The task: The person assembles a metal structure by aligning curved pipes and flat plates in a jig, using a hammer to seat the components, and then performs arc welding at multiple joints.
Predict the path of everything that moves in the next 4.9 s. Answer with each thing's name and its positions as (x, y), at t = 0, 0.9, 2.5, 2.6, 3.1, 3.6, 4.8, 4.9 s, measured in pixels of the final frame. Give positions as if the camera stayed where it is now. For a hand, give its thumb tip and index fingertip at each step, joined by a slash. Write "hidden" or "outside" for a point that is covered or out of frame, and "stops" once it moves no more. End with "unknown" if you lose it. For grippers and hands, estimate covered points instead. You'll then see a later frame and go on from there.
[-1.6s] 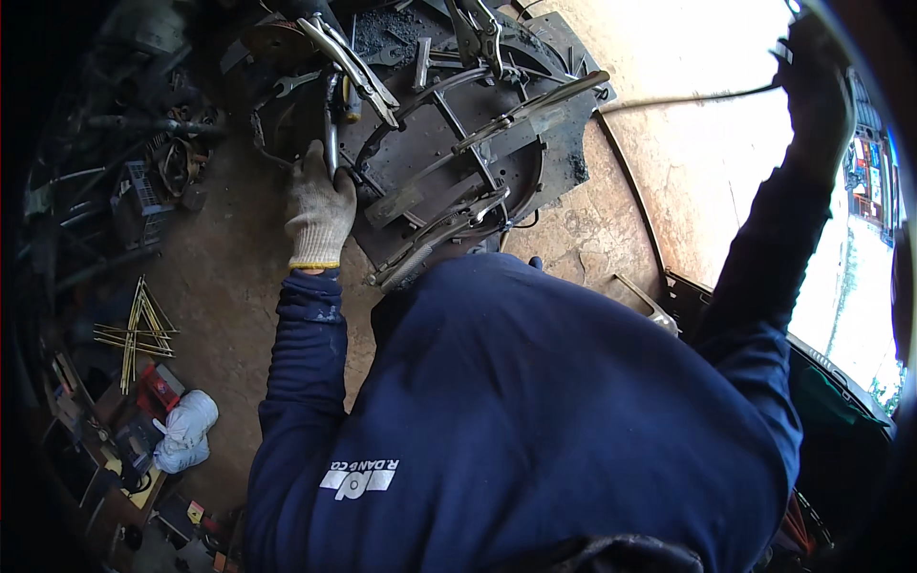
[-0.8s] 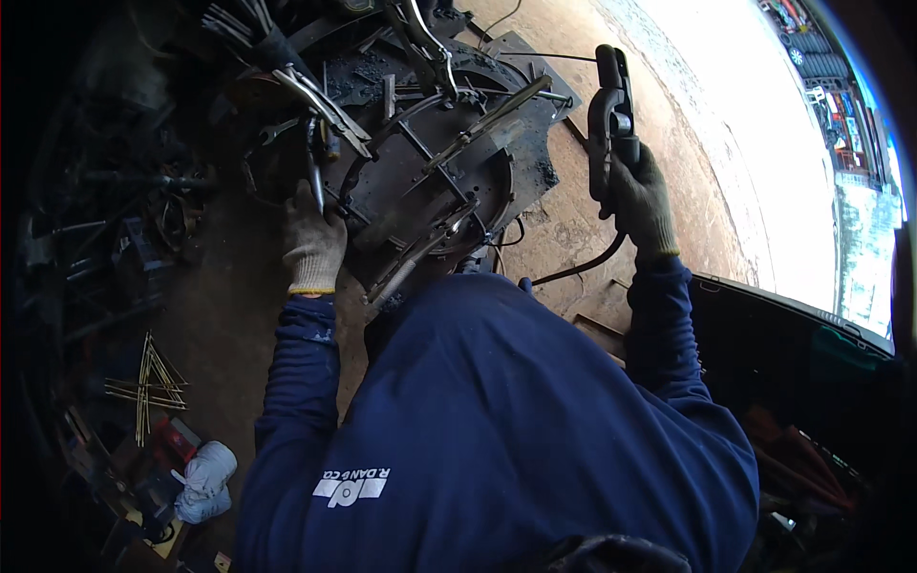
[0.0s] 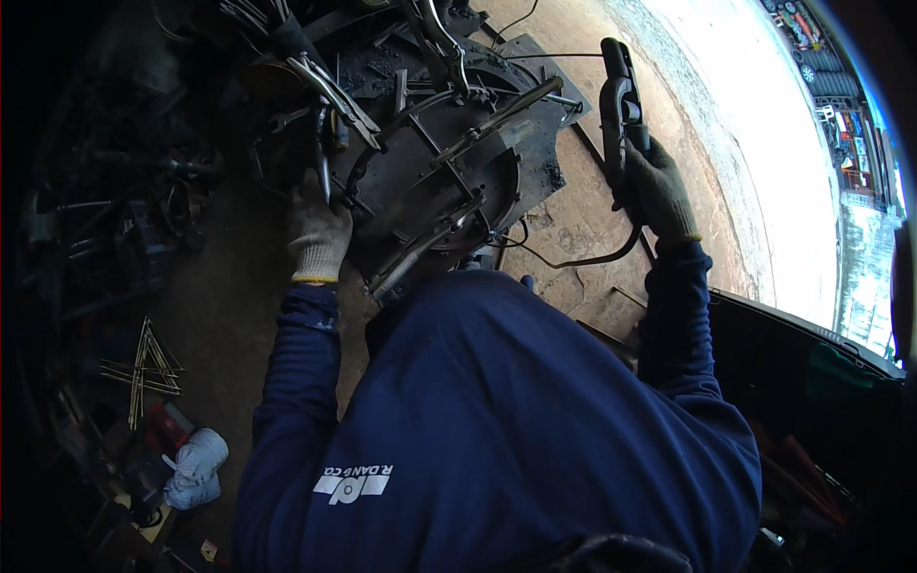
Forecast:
black welding electrode holder: (620, 112) (640, 125) (716, 182) (716, 188) (658, 225) (649, 227) (652, 236) (652, 236)
right hand: (622, 139)/(616, 141) (643, 152)/(634, 147) (687, 222)/(674, 165) (686, 236)/(671, 178) (624, 267)/(626, 223) (622, 265)/(627, 221) (627, 275)/(626, 231) (627, 275)/(626, 229)

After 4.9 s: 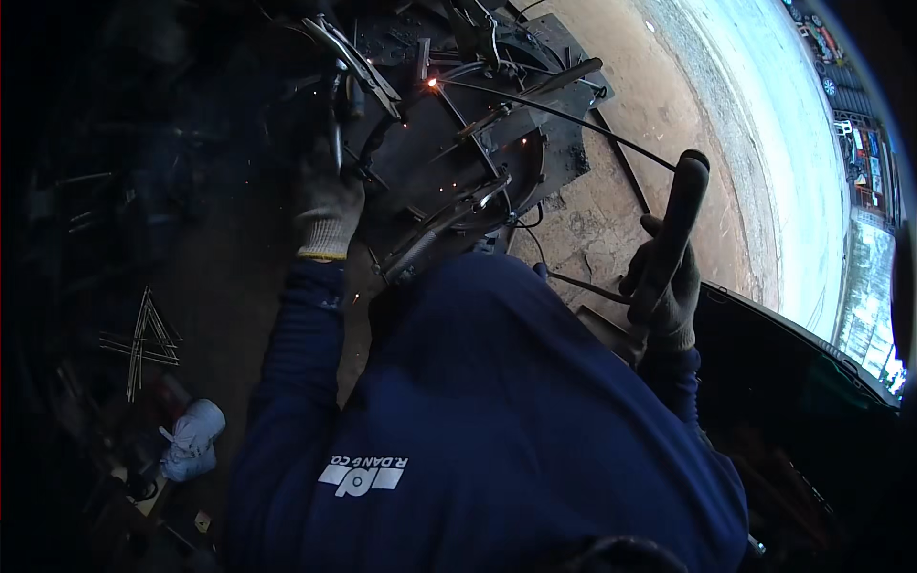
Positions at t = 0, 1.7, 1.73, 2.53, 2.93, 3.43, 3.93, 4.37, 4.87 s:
black welding electrode holder: (675, 229) (674, 220) (672, 220) (662, 218) (675, 220) (673, 219) (740, 201) (808, 84) hidden
left hand: (348, 168)/(323, 139) (351, 164)/(325, 139) (351, 164)/(325, 138) (347, 162)/(326, 137) (339, 178)/(327, 148) (345, 163)/(321, 136) (345, 164)/(320, 135) (342, 176)/(316, 148) (327, 199)/(304, 185)
right hand: (648, 266)/(648, 219) (644, 251)/(646, 213) (645, 251)/(646, 212) (636, 249)/(642, 211) (642, 251)/(641, 209) (642, 252)/(645, 208) (719, 234)/(702, 181) (809, 90)/(794, 75) unknown

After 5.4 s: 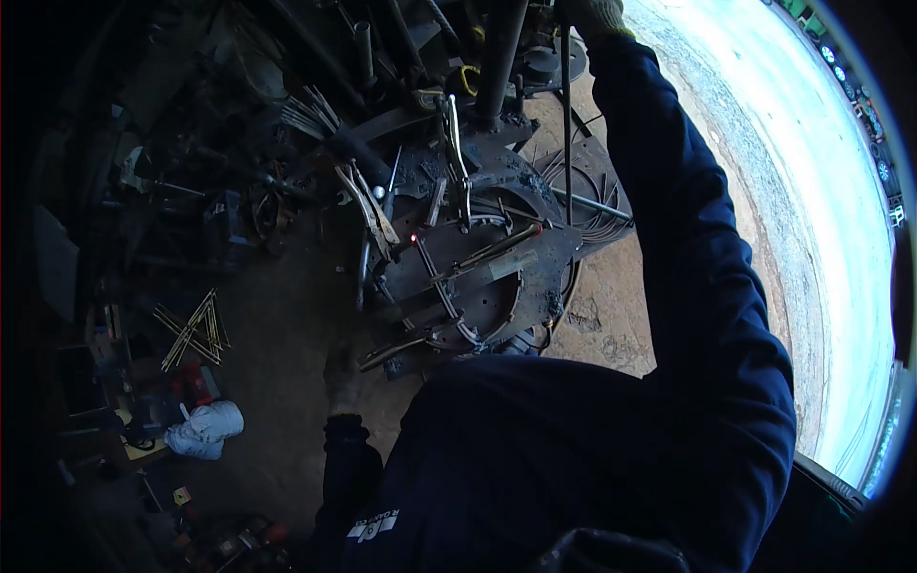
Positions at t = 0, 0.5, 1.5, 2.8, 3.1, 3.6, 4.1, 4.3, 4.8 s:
left hand: (351, 350)/(344, 342) (369, 362)/(364, 357) (409, 407)/(404, 405) (524, 385)/(510, 374) (530, 377)/(523, 365) (548, 338)/(545, 328) (565, 306)/(556, 301) (570, 280)/(560, 280) (576, 233)/(579, 239)
right hand: outside outside (610, 419)/(607, 425) (656, 314)/(653, 321) (634, 328)/(631, 336) (610, 237)/(606, 232) (540, 243)/(541, 233) (547, 240)/(545, 234) (594, 277)/(588, 270)

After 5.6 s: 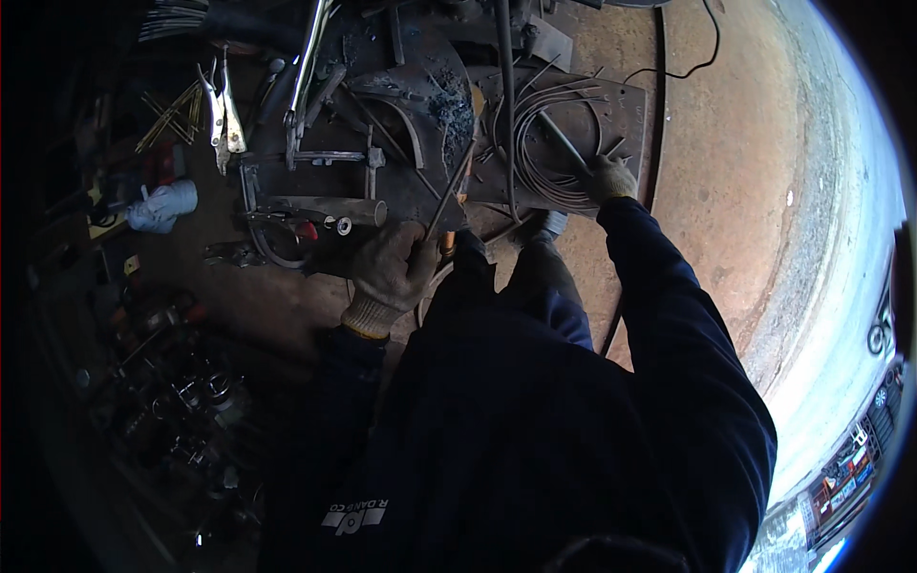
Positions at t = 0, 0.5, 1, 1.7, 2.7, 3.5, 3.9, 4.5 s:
short silver metal pipe: (566, 143) (606, 157) (563, 142) (495, 106) (508, 102) (515, 99) (528, 86) (534, 69)
short dark steel rod: (451, 191) (452, 178) (494, 152) (468, 121) (473, 124) (476, 121) (483, 116) (505, 129)
thin dark steel rod: (401, 153) (401, 153) (401, 153) (390, 154) (389, 215) (373, 221) (350, 266) (342, 292)
left hand: (429, 244)/(421, 237) (461, 244)/(457, 246) (476, 184)/(454, 166) (435, 184)/(429, 184) (404, 300)/(395, 268) (362, 291)/(348, 267) (352, 291)/(329, 271) (486, 147)/(482, 108)
right hand: (581, 172)/(597, 163) (588, 185)/(593, 185) (540, 197)/(542, 205) (514, 154)/(531, 153) (517, 156)/(528, 158) (516, 155)/(525, 155) (521, 144)/(528, 151) (520, 133)/(524, 143)

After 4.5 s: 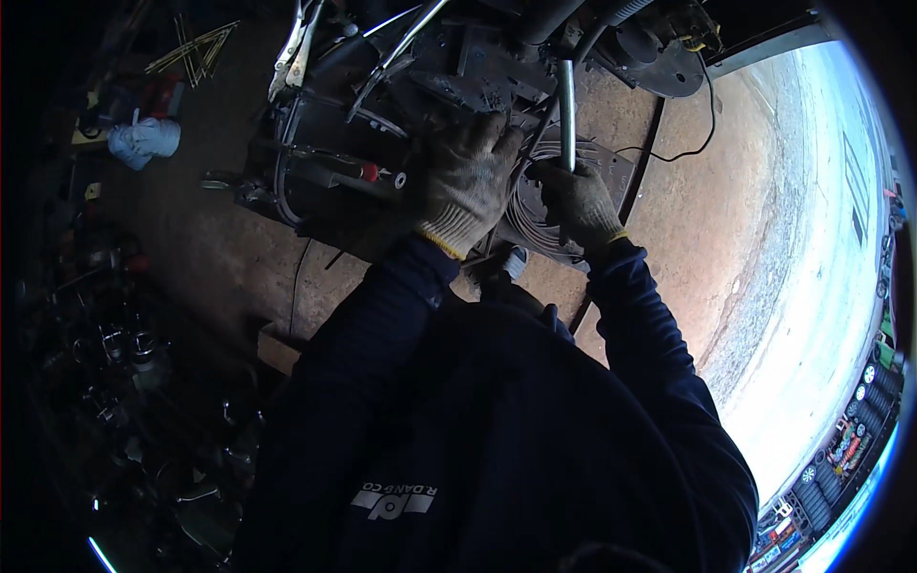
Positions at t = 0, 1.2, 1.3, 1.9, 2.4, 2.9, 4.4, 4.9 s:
short silver metal pipe: (567, 119) (601, 151) (600, 151) (592, 145) (587, 144) (585, 132) (584, 199) (540, 170)
short dark steel rod: (527, 159) (538, 162) (537, 161) (534, 160) (531, 158) (530, 154) (522, 151) (501, 133)
left hand: (508, 169)/(517, 135) (505, 149)/(514, 130) (505, 148)/(515, 129) (504, 151)/(514, 131) (501, 146)/(512, 128) (503, 147)/(515, 127) (491, 139)/(505, 125) (485, 141)/(501, 119)
right hand: (538, 166)/(535, 176) (553, 179)/(549, 180) (554, 179)/(549, 180) (549, 177)/(544, 180) (546, 174)/(541, 178) (581, 167)/(571, 164) (606, 232)/(607, 223) (563, 205)/(561, 205)

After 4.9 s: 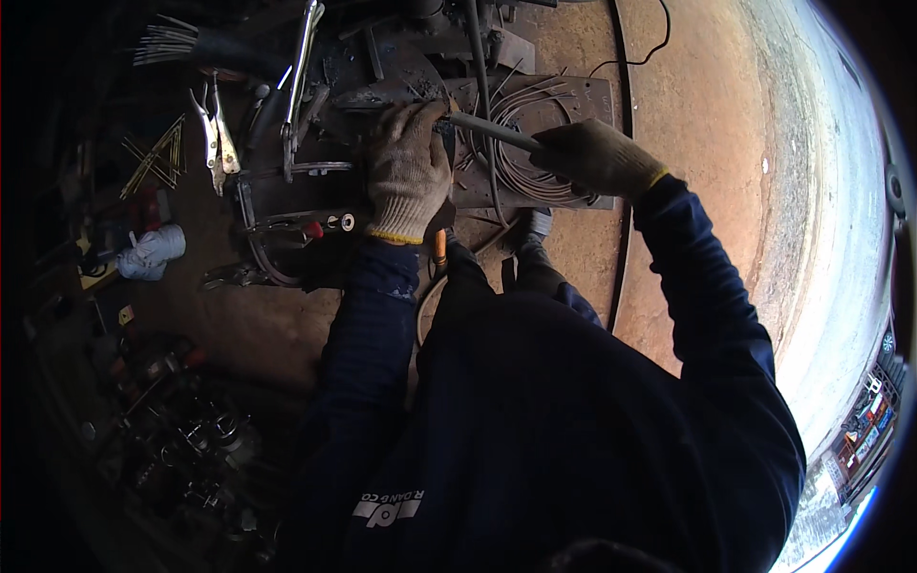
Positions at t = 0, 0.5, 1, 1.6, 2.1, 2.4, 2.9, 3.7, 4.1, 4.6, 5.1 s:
short silver metal pipe: (500, 133) (478, 135) (459, 166) (464, 170) (459, 177) (443, 192) (458, 193) (441, 199) (428, 202) (439, 199) (435, 206)
short dark steel rod: (443, 116) (419, 112) (419, 130) hidden hidden hidden (428, 149) (422, 152) stops
left hand: (431, 131)/(436, 103) (404, 162)/(402, 111) (400, 150)/(410, 111) (405, 144)/(419, 121) (402, 143)/(420, 124) (401, 143)/(421, 131) (403, 146)/(424, 131) (403, 144)/(420, 136) (405, 147)/(418, 139) (408, 145)/(421, 141) (400, 141)/(420, 128)
right hand: (538, 159)/(539, 158) (509, 160)/(508, 150) (474, 204)/(474, 196) (490, 201)/(486, 195) (477, 218)/(481, 199) (445, 236)/(464, 207) (470, 234)/(470, 229) (442, 245)/(457, 224) (427, 250)/(434, 239) (452, 245)/(448, 236) (437, 250)/(432, 246)

